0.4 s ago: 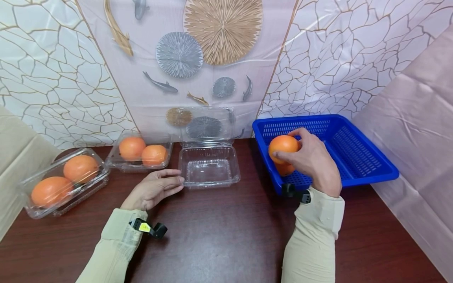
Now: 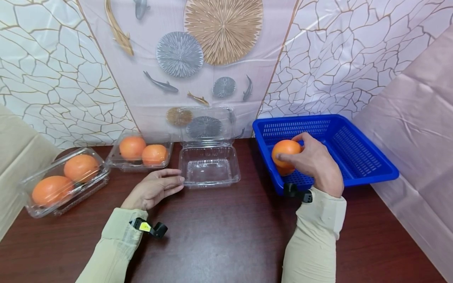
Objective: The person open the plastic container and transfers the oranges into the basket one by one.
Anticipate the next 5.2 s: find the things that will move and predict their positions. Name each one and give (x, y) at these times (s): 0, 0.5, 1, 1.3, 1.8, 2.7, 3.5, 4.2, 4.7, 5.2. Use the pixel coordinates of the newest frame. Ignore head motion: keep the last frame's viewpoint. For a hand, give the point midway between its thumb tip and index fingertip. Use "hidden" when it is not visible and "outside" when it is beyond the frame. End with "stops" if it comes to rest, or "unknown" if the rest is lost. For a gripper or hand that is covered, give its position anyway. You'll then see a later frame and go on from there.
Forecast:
orange: (286, 153) (286, 160) (287, 162) (285, 167) (302, 173) stops
empty clear plastic clamshell container: (209, 160) (209, 160) (209, 160) (209, 160) (209, 160) (209, 160) (209, 159) (208, 158) (211, 156) (213, 151)
orange: (154, 156) (154, 156) (154, 156) (154, 156) (154, 156) (154, 156) (154, 156) (155, 155) (158, 157) (162, 163)
orange: (132, 148) (132, 148) (132, 148) (132, 148) (132, 148) (132, 148) (132, 148) (132, 148) (134, 151) (138, 156)
left hand: (188, 175) (187, 175) (187, 175) (187, 175) (187, 175) (180, 175) (152, 162) (150, 163) (154, 166) (156, 171)
right hand: (289, 149) (290, 154) (287, 155) (286, 154) (288, 145) (258, 137) (238, 157) (241, 161) (243, 156) (244, 150)

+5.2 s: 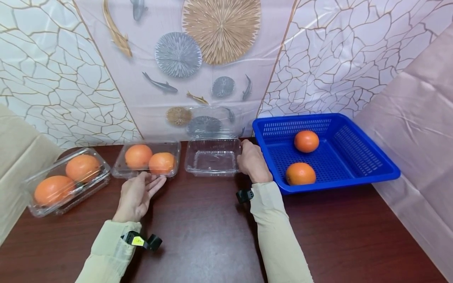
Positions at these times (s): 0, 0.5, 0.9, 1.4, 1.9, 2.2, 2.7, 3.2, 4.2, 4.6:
empty clear plastic clamshell container: (213, 151) (212, 148) (210, 148) (204, 148) (193, 149) (183, 149) (173, 150) (171, 151) (171, 152) (167, 152)
clear plastic clamshell container with vent holes: (147, 160) (148, 169) (145, 180) (149, 190) (164, 194) (173, 194) (186, 197) (190, 197) (189, 198) (195, 195)
orange: (161, 164) (163, 174) (160, 184) (165, 196) (179, 201) (188, 201) (202, 203) (206, 203) (205, 203) (210, 200)
orange: (138, 156) (140, 165) (136, 175) (139, 185) (154, 188) (163, 188) (176, 190) (179, 190) (178, 191) (183, 189)
left hand: (156, 172) (156, 183) (153, 196) (153, 209) (168, 214) (178, 216) (192, 217) (199, 226) (145, 163) (145, 161)
right hand: (244, 150) (243, 145) (240, 145) (234, 146) (222, 150) (212, 149) (206, 148) (212, 158) (219, 176) (223, 173)

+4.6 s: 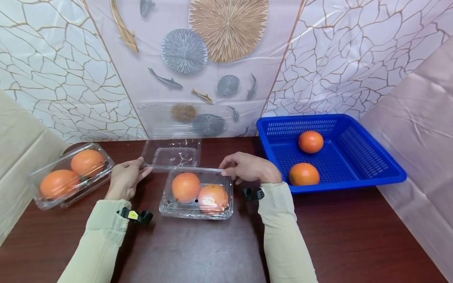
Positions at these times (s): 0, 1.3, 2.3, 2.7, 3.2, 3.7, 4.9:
empty clear plastic clamshell container: (171, 149) (157, 151) (152, 151) stops
clear plastic clamshell container with vent holes: (197, 193) (215, 186) stops
orange: (213, 199) (230, 190) stops
orange: (185, 187) (202, 180) stops
left hand: (148, 158) (145, 164) (146, 178) (190, 182) (199, 192) stops
right hand: (226, 172) (235, 164) (236, 169) (233, 189) (235, 189) stops

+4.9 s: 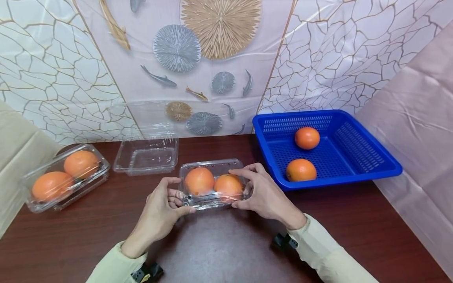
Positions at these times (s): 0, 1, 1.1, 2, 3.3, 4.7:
left hand: (194, 193) (193, 192) (193, 192) (190, 192) (193, 203) (191, 194)
right hand: (235, 188) (240, 195) (240, 195) (240, 187) (243, 165) (224, 182)

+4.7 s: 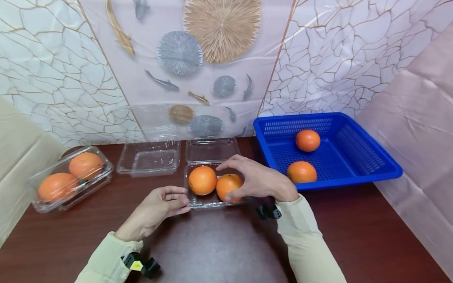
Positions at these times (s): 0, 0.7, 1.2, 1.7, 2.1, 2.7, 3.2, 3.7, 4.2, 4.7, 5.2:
orange: (230, 188) (229, 187) (228, 186) (228, 187) (229, 183) (230, 179) (233, 177) (242, 171) (253, 165) (266, 159) (276, 155)
right hand: (225, 183) (227, 191) (227, 188) (227, 187) (226, 185) (226, 181) (228, 179) (237, 173) (247, 166) (260, 160) (270, 153)

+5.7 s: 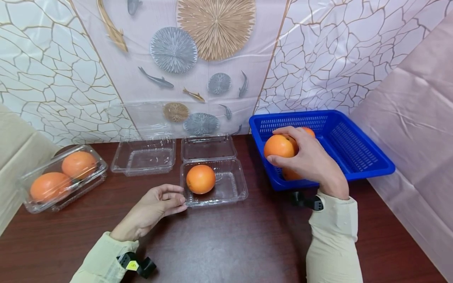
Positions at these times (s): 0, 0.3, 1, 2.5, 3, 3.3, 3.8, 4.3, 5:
orange: (280, 149) (283, 149) (285, 153) (291, 160) stops
right hand: (275, 146) (278, 146) (280, 148) (268, 146) (260, 143) (251, 146) (239, 151) (227, 157) (215, 166)

